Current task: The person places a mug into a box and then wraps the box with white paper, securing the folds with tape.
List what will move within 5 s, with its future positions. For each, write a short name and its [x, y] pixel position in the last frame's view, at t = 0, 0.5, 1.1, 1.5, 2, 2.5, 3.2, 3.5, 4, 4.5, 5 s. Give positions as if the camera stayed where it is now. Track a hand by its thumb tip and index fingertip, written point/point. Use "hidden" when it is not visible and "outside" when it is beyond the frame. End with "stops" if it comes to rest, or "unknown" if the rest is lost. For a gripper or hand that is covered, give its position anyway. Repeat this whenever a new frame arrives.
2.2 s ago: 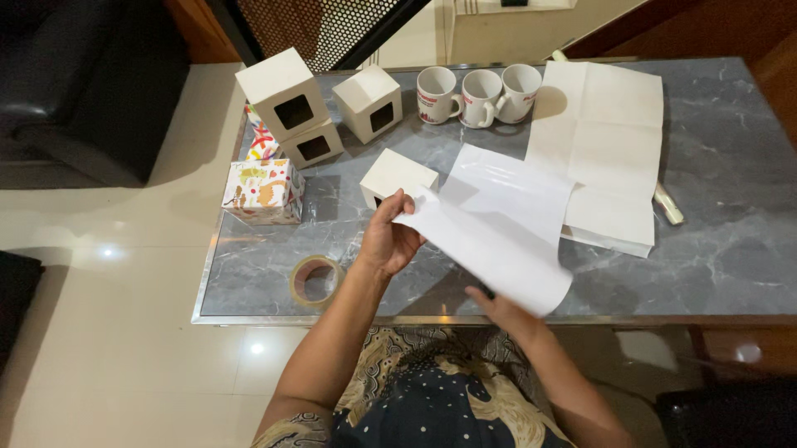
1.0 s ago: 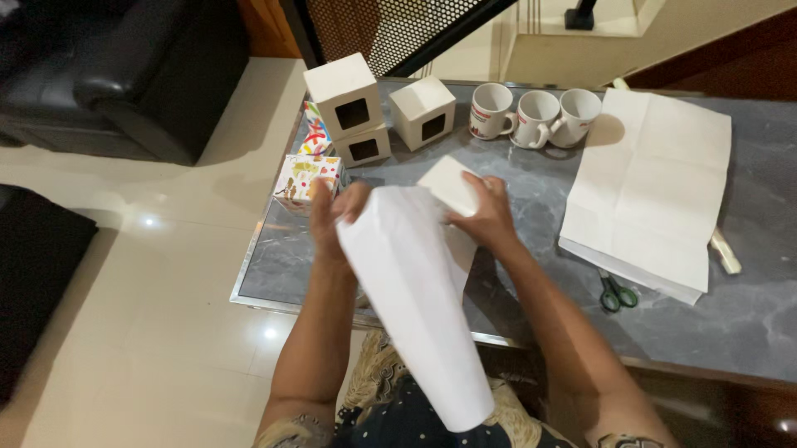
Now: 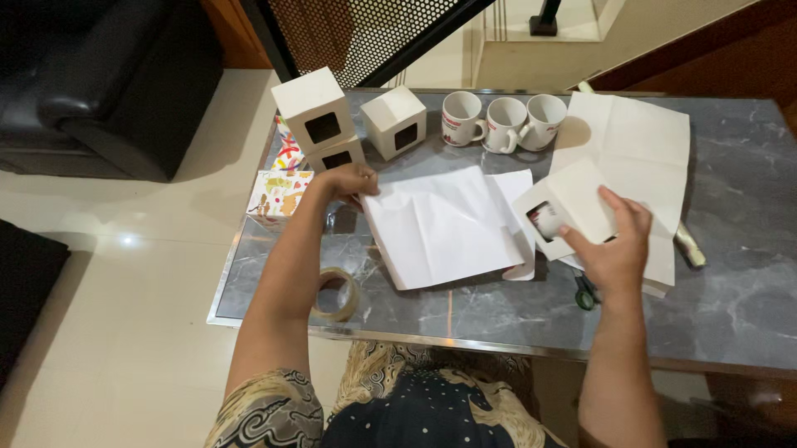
patterned wrapping paper sheet with white back: [442, 227] [423, 225] [420, 231] [423, 233] [425, 228] [478, 240] [462, 225] [460, 200] [479, 224] [473, 218] [443, 232]
white windowed mug box: [567, 209] [466, 222] [459, 210] [462, 213] [461, 213] [461, 213] [461, 213] [461, 213] [461, 213] [460, 203] [449, 198]
left hand: [384, 188]/[378, 187] [388, 170]/[369, 135] [377, 192]/[365, 160] [383, 202]/[354, 161] [377, 208]/[354, 166] [435, 179]/[401, 145] [417, 202]/[403, 193] [462, 220]/[441, 191] [426, 238]/[413, 204] [400, 240]/[382, 205] [370, 238]/[362, 203]
right hand: [564, 230]/[604, 190] [472, 247]/[481, 199] [455, 239]/[475, 196] [452, 251]/[492, 204] [508, 266]/[519, 228] [529, 229]/[545, 196] [486, 224]/[487, 202] [464, 245]/[468, 208] [530, 236]/[552, 202] [440, 235]/[472, 189] [480, 233]/[454, 180]

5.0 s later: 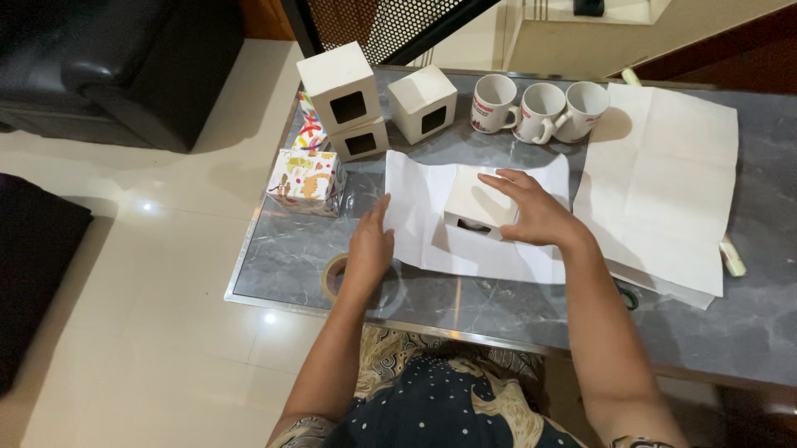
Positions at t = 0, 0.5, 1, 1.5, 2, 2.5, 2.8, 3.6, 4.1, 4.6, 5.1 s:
patterned wrapping paper sheet with white back: [467, 230] [479, 241] [485, 242] [495, 241] [483, 253] [479, 237] [481, 233] [484, 228] [488, 229] stops
white windowed mug box: [481, 202] [474, 211] [481, 221] stops
left hand: [391, 232]/[385, 196] [388, 236]/[394, 210] [378, 228]/[381, 206] [407, 227]/[406, 214] [441, 240]/[441, 218] [438, 231]/[450, 222] [444, 237]/[427, 200] [457, 234]/[452, 198] [461, 227]/[442, 193] [472, 236]/[471, 196] [478, 232]/[474, 199]
right hand: [507, 235]/[483, 177] [497, 239]/[473, 181] [526, 220]/[553, 174] [568, 263]/[604, 217] [520, 229]/[535, 185] [515, 223]/[514, 205] [508, 229]/[516, 198] [510, 227]/[510, 200] [527, 219]/[520, 197] [524, 229]/[522, 205] [513, 235]/[516, 201]

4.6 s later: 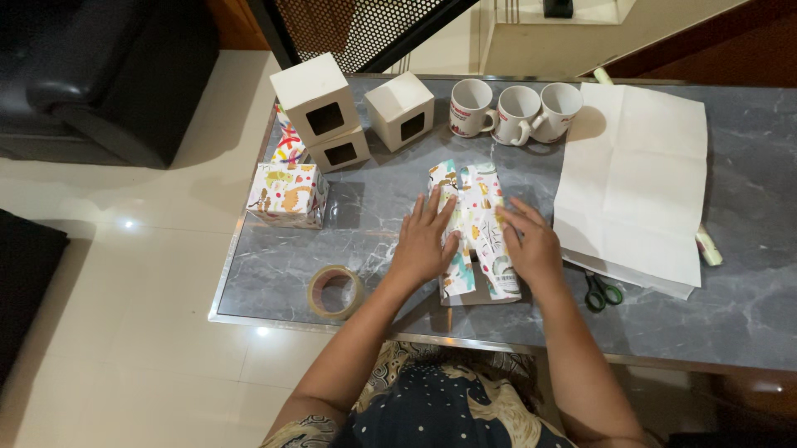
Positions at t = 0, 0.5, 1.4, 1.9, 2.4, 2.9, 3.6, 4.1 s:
patterned wrapping paper sheet with white back: [473, 233] [474, 230] [478, 243] [510, 242] [517, 239] [525, 233] stops
white windowed mug box: [457, 221] [457, 221] [457, 221] [457, 221] [479, 228] stops
left hand: [455, 235]/[451, 196] [460, 231]/[454, 199] [456, 238]/[462, 201] [446, 240]/[452, 239] [429, 243]/[430, 245] [430, 238]/[431, 242] [423, 231]/[429, 234] [430, 228]/[435, 230]
right hand: [505, 225]/[501, 202] [495, 232]/[496, 198] [515, 257]/[523, 206] [525, 256]/[531, 202] [479, 257]/[488, 195] [477, 268]/[498, 215] [470, 269]/[499, 221] [568, 230]/[598, 199]

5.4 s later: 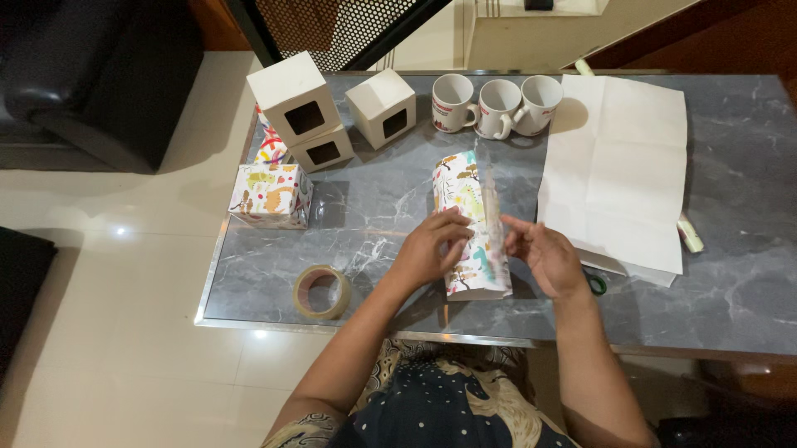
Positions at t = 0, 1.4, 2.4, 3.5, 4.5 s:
left hand: [462, 244]/[468, 236] [457, 258]/[468, 240] [460, 247]/[457, 219] [453, 263]/[440, 221] [461, 246]/[468, 222]
right hand: [527, 229]/[505, 222] [488, 239]/[478, 207] [480, 250]/[482, 203] [503, 230]/[493, 205] [488, 247]/[497, 184]

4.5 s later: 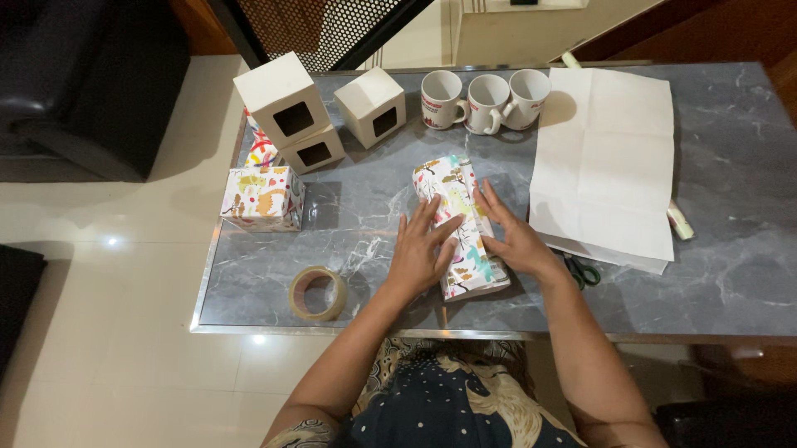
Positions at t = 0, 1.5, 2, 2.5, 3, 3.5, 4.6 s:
left hand: [453, 243]/[460, 219] [469, 263]/[468, 226] [462, 236]/[470, 213] [460, 240]/[463, 212] [468, 249]/[463, 210] [469, 256]/[461, 214] [473, 250]/[462, 209]
right hand: [481, 242]/[488, 179] [481, 225]/[481, 191] [482, 219]/[486, 180] [478, 218]/[468, 193] [477, 217]/[473, 185] [456, 320]/[455, 318] [422, 341]/[424, 339]

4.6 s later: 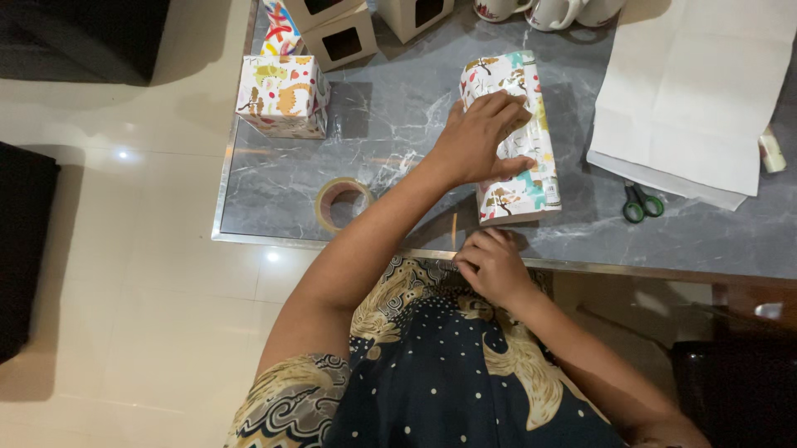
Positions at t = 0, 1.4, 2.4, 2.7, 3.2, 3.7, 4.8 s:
small strip of clear tape: [458, 258] [537, 116] [518, 135] [516, 143] [526, 144] [526, 141] [516, 128]
left hand: [531, 167]/[523, 117] [506, 157]/[519, 122] [496, 160]/[501, 142] [499, 166]/[508, 148] [519, 153]/[509, 144] [530, 166]/[511, 144] [520, 164]/[511, 145]
right hand: [459, 264]/[461, 262] [560, 117]/[553, 108] [553, 137]/[542, 113] [551, 147]/[546, 117] [551, 150]/[551, 111] [553, 149]/[554, 108] [543, 139]/[538, 98]

